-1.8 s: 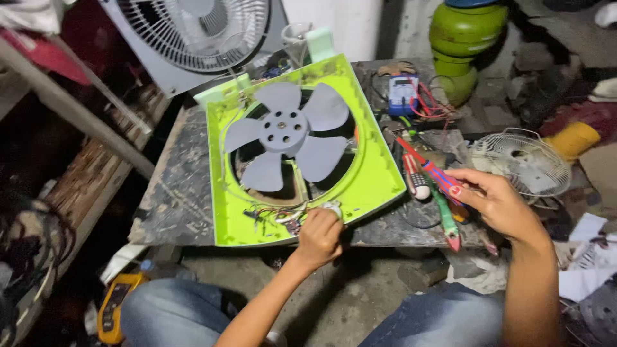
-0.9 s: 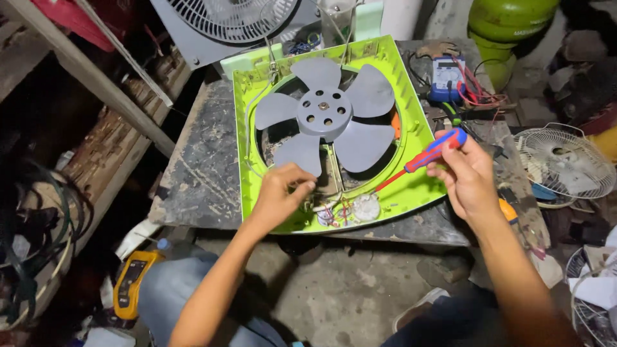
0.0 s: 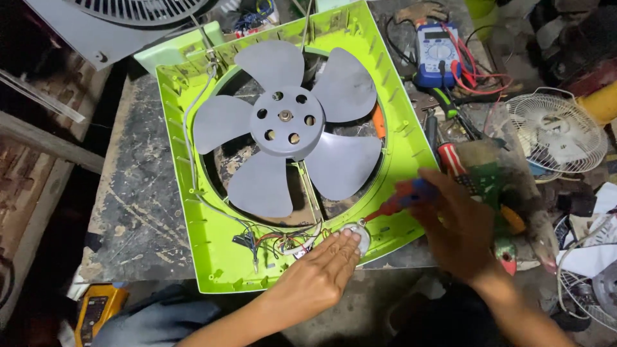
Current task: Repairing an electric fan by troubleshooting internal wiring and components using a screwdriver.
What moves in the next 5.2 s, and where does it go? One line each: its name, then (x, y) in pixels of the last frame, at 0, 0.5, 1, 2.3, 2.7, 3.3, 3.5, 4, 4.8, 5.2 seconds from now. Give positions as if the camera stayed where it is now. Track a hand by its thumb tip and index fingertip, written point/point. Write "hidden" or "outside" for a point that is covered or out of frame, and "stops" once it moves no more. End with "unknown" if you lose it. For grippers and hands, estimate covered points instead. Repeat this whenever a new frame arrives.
red and blue screwdriver: (397, 200) (392, 211) (387, 231) (387, 209) (393, 199) (396, 214) (390, 217) (391, 205) (399, 226) (401, 226)
left hand: (342, 267)/(361, 249) (353, 281)/(361, 256) (317, 254)/(328, 240) (326, 270)/(342, 252) (281, 219)/(283, 194) (272, 218)/(264, 179) (275, 217)/(265, 178) (284, 221)/(269, 178) (251, 212)/(243, 180) (235, 196)/(223, 170)
right hand: (416, 207)/(422, 175) (410, 214)/(413, 184) (403, 245)/(391, 231) (387, 214)/(397, 187) (384, 198)/(395, 172) (399, 217)/(402, 199) (382, 227)/(391, 208) (390, 211)/(397, 186) (408, 230)/(393, 212) (413, 225)/(398, 208)

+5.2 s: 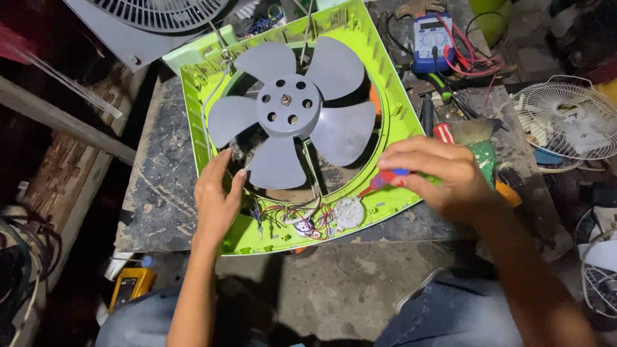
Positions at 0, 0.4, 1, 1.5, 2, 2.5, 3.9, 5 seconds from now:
red and blue screwdriver: (383, 180) (385, 183) (382, 174) (391, 162) (386, 173) (386, 175) (375, 182) (379, 162)
left hand: (242, 172)/(232, 149) (245, 172)/(240, 156) (254, 180)/(252, 165) (334, 219)/(334, 213) (344, 225)/(337, 209) (344, 231)/(344, 197) (343, 230)/(344, 201) (343, 231)/(343, 202)
right hand: (393, 179)/(379, 164) (395, 191)/(385, 172) (378, 177)/(383, 160) (394, 149)/(403, 131) (386, 179)/(380, 164) (396, 182)/(382, 157) (375, 189)/(367, 164) (389, 156)/(380, 133)

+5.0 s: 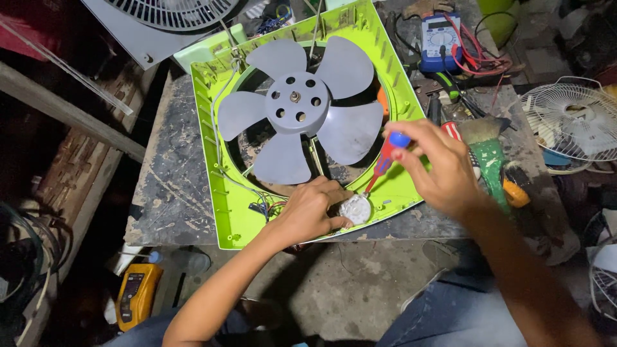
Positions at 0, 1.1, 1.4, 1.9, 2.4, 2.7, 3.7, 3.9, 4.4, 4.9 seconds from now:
red and blue screwdriver: (388, 156) (384, 177) (375, 167) (379, 160) (389, 159) (392, 159) (391, 164) (386, 169) (397, 160) (397, 158)
left hand: (349, 226)/(350, 198) (350, 226)/(350, 193) (376, 194)/(367, 170) (382, 187)/(373, 171) (380, 181)/(385, 169) (379, 189)/(384, 172) (351, 213)/(359, 201) (339, 260)/(344, 222) (331, 251)/(339, 224) (334, 255)/(339, 223)
right hand: (397, 151)/(388, 127) (399, 174)/(369, 145) (361, 174)/(360, 145) (374, 168)/(379, 140) (386, 160)/(382, 134) (382, 161)/(382, 130) (387, 168)/(386, 135) (383, 177)/(383, 144) (413, 146)/(418, 128) (406, 137)/(408, 133)

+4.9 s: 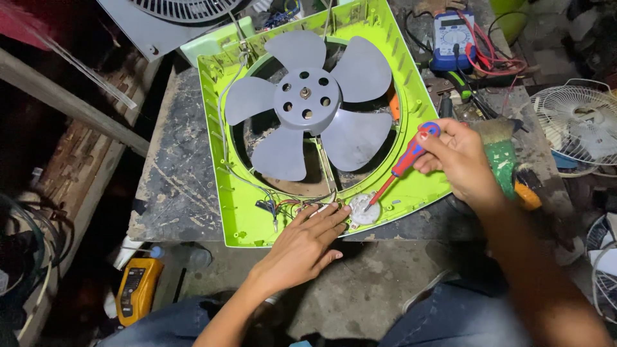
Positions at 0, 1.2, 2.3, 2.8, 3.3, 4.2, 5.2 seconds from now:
right hand: (418, 137)/(420, 133) (417, 139)/(420, 134) (424, 134)/(425, 133) (425, 134)/(427, 132) (428, 131)/(430, 129) (430, 130)/(434, 128) (431, 130)/(435, 127)

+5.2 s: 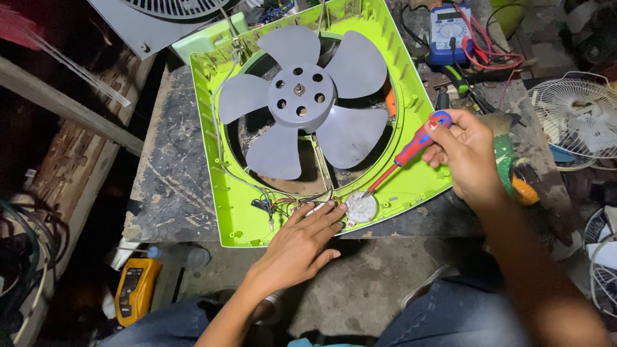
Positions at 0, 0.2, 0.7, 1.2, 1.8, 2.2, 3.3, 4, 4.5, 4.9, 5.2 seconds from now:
red and blue screwdriver: (414, 147) (414, 147) (408, 152) (413, 147) (415, 148) (415, 146) (415, 150) (414, 152) (414, 152) (412, 153) (405, 159)
right hand: (428, 125)/(432, 122) (428, 127)/(432, 123) (420, 131)/(425, 126) (428, 125)/(433, 121) (426, 127)/(434, 122) (429, 123)/(432, 123) (427, 134)/(437, 118) (421, 137)/(435, 118) (419, 142)/(434, 121) (416, 143)/(433, 123) (409, 158)/(414, 129)

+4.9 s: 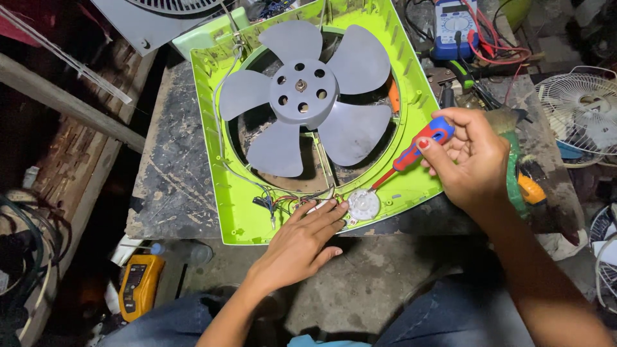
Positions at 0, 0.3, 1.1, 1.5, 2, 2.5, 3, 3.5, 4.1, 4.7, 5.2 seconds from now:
red and blue screwdriver: (415, 150) (408, 157) (371, 179) (385, 172) (402, 165) (383, 179) (377, 186) (364, 204) (368, 187) (354, 190) (363, 179)
left hand: (342, 251)/(346, 221) (341, 250)/(347, 217) (342, 250)/(347, 218) (343, 250)/(347, 217) (343, 249)/(349, 216) (342, 250)/(347, 219) (343, 250)/(347, 220) (343, 250)/(346, 220) (337, 249)/(342, 224) (341, 212)/(347, 191) (365, 202)/(356, 196)
right hand: (420, 141)/(436, 119) (412, 155)/(418, 126) (373, 193)/(362, 188) (383, 175)/(380, 169) (398, 162)/(416, 142) (386, 175)/(397, 155) (381, 191)/(385, 172) (355, 216)/(353, 197) (367, 200)/(366, 165) (354, 197)/(342, 172) (360, 185)/(351, 155)

